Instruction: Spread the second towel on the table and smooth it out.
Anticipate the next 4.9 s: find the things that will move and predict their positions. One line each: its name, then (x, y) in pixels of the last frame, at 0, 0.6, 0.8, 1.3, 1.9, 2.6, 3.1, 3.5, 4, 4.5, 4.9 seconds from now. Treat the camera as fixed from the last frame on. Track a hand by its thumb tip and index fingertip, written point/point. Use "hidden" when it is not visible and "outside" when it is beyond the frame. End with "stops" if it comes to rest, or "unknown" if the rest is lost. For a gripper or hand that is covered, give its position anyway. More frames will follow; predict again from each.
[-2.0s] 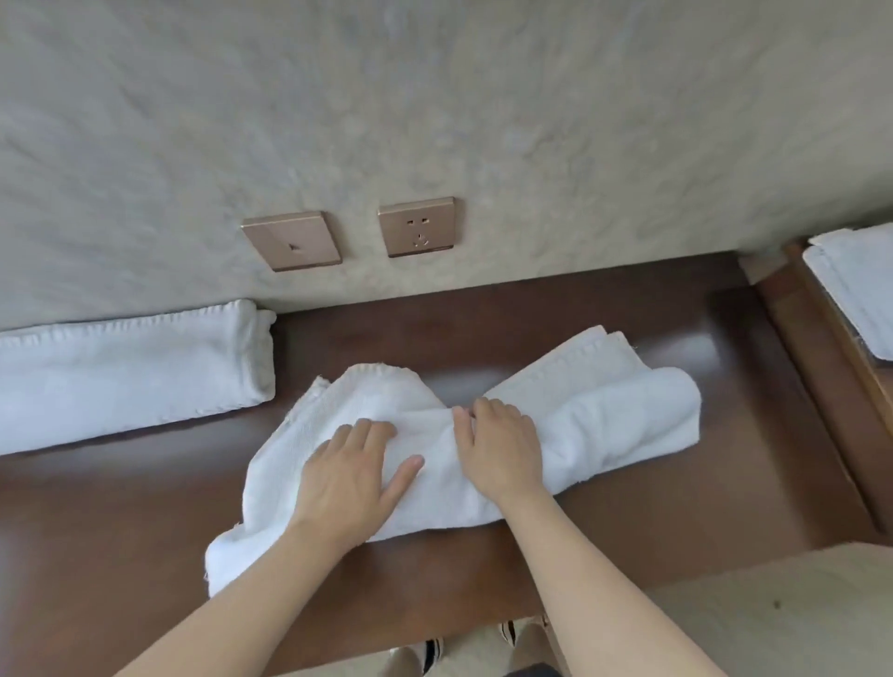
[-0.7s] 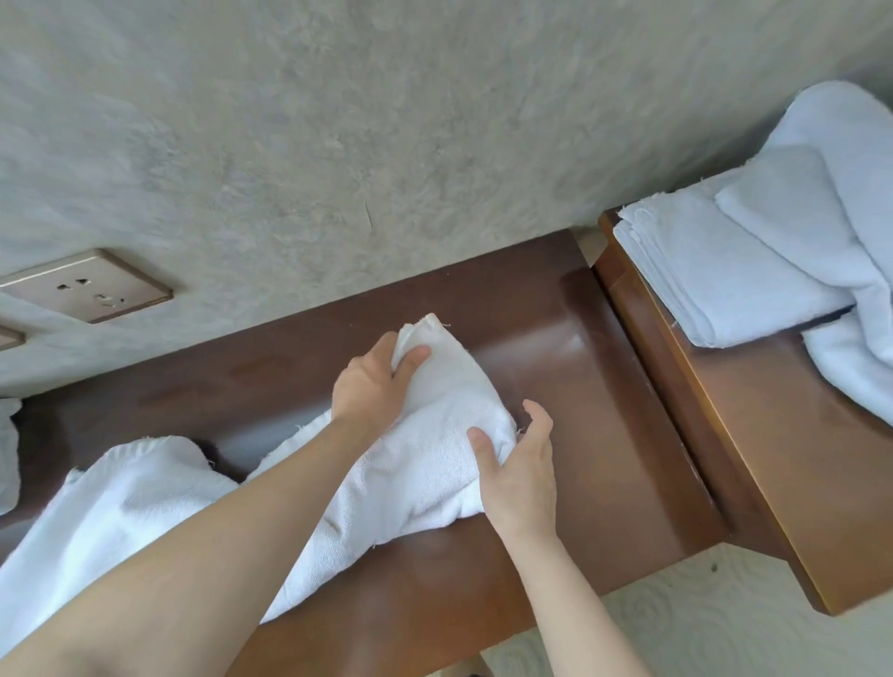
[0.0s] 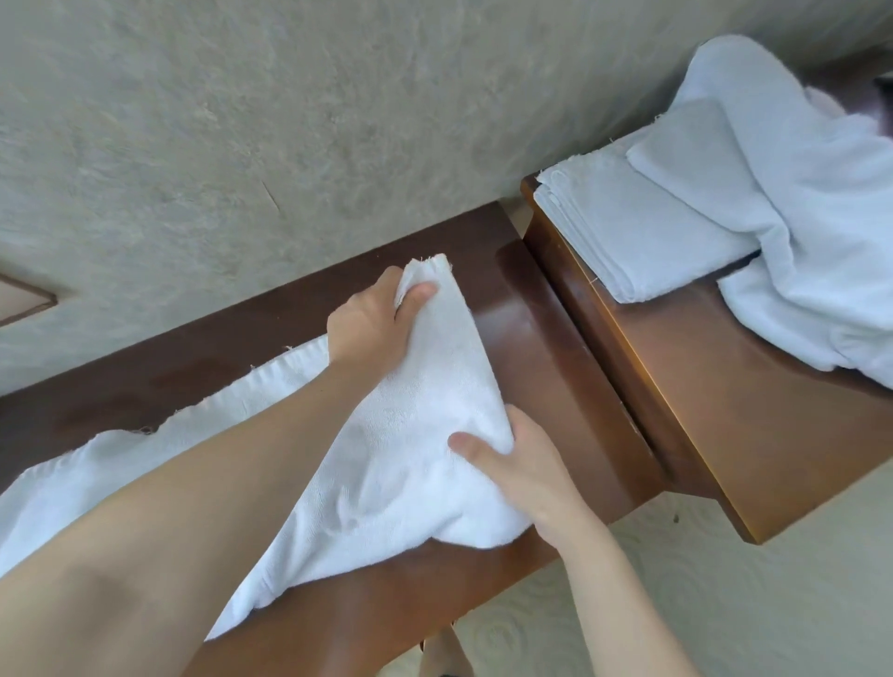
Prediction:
white towel: (279, 482) (310, 483) (301, 465) (301, 471) (287, 494) (239, 528) (201, 547) (195, 549) (214, 519) (204, 525) (199, 522)
left hand: (424, 281)/(397, 291) (430, 260)/(423, 263) (464, 314)/(445, 297) (468, 320)/(458, 286) (293, 474)/(282, 422) outside (58, 543)/(94, 532) (40, 554)/(80, 531) outside outside outside
right hand: (449, 436)/(467, 425) (524, 398)/(559, 400) (536, 393)/(556, 407) (486, 404)/(498, 367) (303, 487)/(312, 431) (90, 565)/(108, 489) (94, 563)/(149, 478) (110, 568)/(178, 479) (120, 544)/(149, 473) (84, 545)/(110, 473) (91, 543)/(121, 473)

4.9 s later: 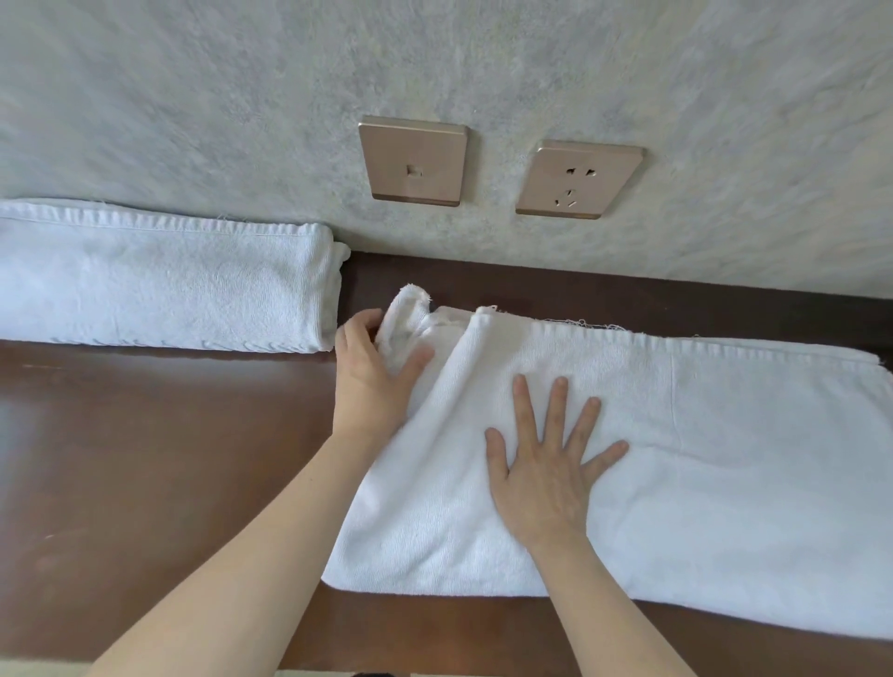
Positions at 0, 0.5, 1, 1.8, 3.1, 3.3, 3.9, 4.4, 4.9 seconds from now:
white towel: (628, 468) (619, 465) (612, 466) (610, 466) (606, 469) (610, 484) (618, 492) (622, 494) (615, 494)
left hand: (427, 349)/(381, 317) (401, 414)/(384, 420) (421, 380)/(390, 375) (355, 348)/(345, 351) (448, 453)/(443, 392) (435, 452)/(435, 391) (459, 512)/(456, 446) (474, 457)/(461, 395) (359, 379)/(351, 380)
right hand: (497, 426)/(527, 379) (496, 428)/(527, 380) (495, 428)/(527, 379) (492, 432)/(517, 383) (534, 450)/(562, 402) (535, 476)/(569, 429) (547, 497)/(572, 443) stops

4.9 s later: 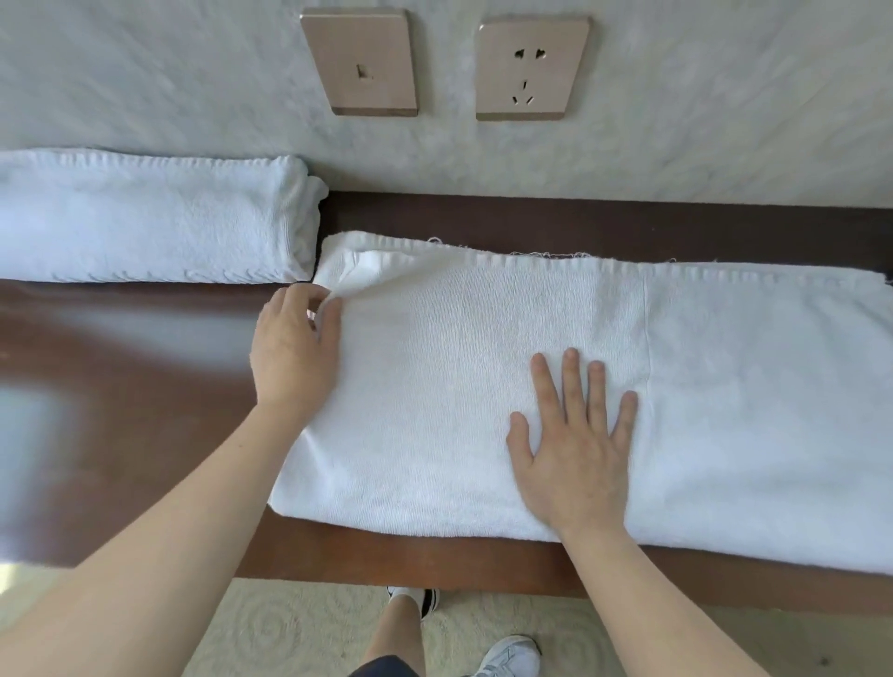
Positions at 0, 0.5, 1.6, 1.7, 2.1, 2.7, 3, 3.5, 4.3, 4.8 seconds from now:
white towel: (593, 405) (589, 397) (588, 398) (590, 396) (558, 393) (585, 389) (581, 391) (580, 393) (585, 402) (606, 406)
left hand: (331, 298)/(325, 302) (329, 303)/(350, 275) (430, 294)/(408, 248) (494, 302)/(468, 251) (690, 348)/(662, 290) (692, 350)/(672, 291) (689, 351)/(674, 297) (690, 353)/(674, 301) (602, 362)/(595, 305) (446, 326)/(425, 306)
right hand: (523, 415)/(550, 359) (523, 420)/(550, 363) (530, 416)/(560, 362) (530, 418)/(560, 359) (765, 355)/(792, 319) (719, 338)/(736, 290) (759, 302)/(790, 264) (859, 434)/outside (729, 445)/(750, 395) (731, 448)/(753, 396)

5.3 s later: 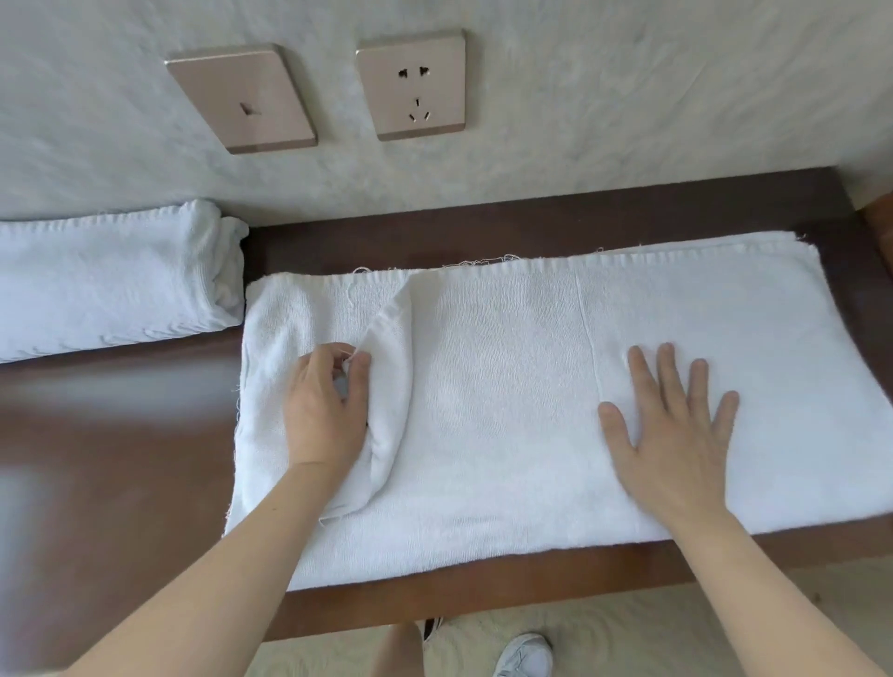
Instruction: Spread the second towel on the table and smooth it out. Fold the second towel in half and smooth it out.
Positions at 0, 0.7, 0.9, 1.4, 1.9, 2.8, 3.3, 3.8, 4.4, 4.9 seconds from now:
white towel: (551, 405) (534, 407) (523, 401) (530, 392) (526, 387) (509, 401) (535, 397) (570, 385) stops
left hand: (355, 354)/(350, 363) (272, 293)/(267, 286) (280, 285)/(274, 266) (295, 367)/(299, 333) (230, 354)/(238, 342) (543, 343)/(527, 305) (734, 334)/(699, 279) (760, 323)/(734, 263) (766, 325)/(740, 263) (785, 306)/(773, 286)
right hand: (615, 400)/(643, 349) (328, 368)/(353, 319) (319, 357)/(342, 305) (417, 282)/(429, 237) (408, 341)/(422, 293) (661, 279)/(672, 242) (794, 281)/(789, 269) (774, 264)/(778, 232) (774, 272)/(777, 228) (831, 391)/(846, 427)

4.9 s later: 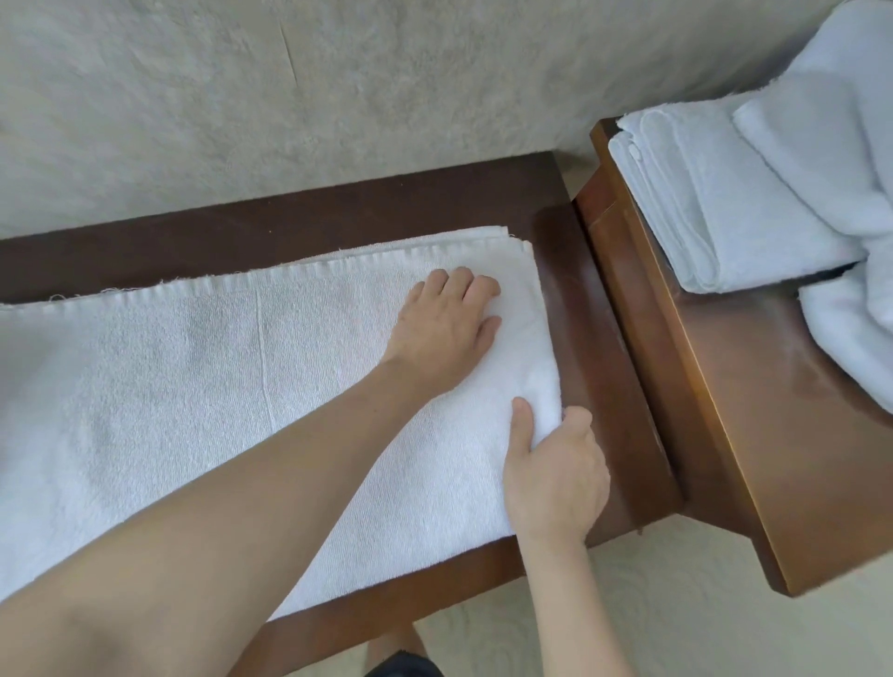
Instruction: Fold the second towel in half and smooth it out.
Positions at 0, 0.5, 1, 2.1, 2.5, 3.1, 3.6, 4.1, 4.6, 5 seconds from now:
white towel: (244, 433) (121, 469) outside outside outside outside outside outside outside outside
left hand: (486, 313)/(480, 290) (372, 231)/(428, 304) outside outside outside outside outside outside outside outside
right hand: (523, 401)/(548, 431) (322, 407)/(381, 447) outside outside outside outside outside outside outside outside

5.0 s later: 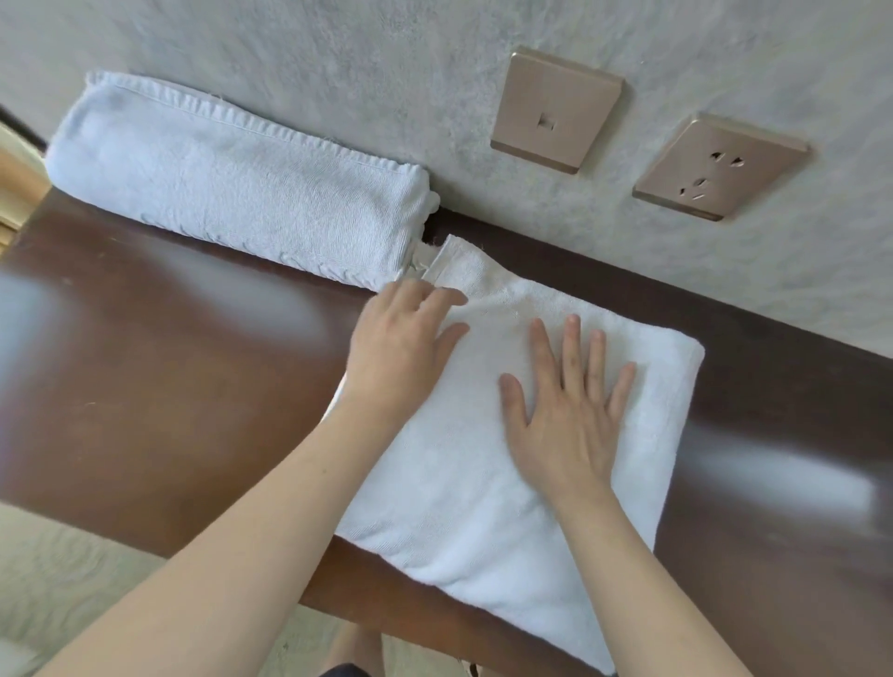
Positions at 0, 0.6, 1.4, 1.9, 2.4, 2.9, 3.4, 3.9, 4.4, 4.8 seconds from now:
white towel: (509, 440) (565, 454) (568, 455) (570, 461) (574, 460) (567, 455) (592, 490) (589, 496) (586, 436) (588, 438)
left hand: (458, 320)/(452, 297) (519, 351)/(496, 315) (582, 366)/(575, 330) (504, 342)/(489, 292) (506, 361)/(480, 309) (511, 474)/(497, 402) (555, 400)/(582, 355) (555, 397)/(563, 361) (571, 381)/(587, 317) (565, 392)/(565, 333)
right hand: (513, 377)/(544, 325) (588, 404)/(611, 349) (595, 398)/(615, 344) (603, 398)/(617, 347) (606, 399)/(620, 346) (613, 399)/(629, 350) (638, 505)/(684, 473) (612, 420)/(624, 364) (633, 380)/(665, 339) (639, 387)/(654, 341)

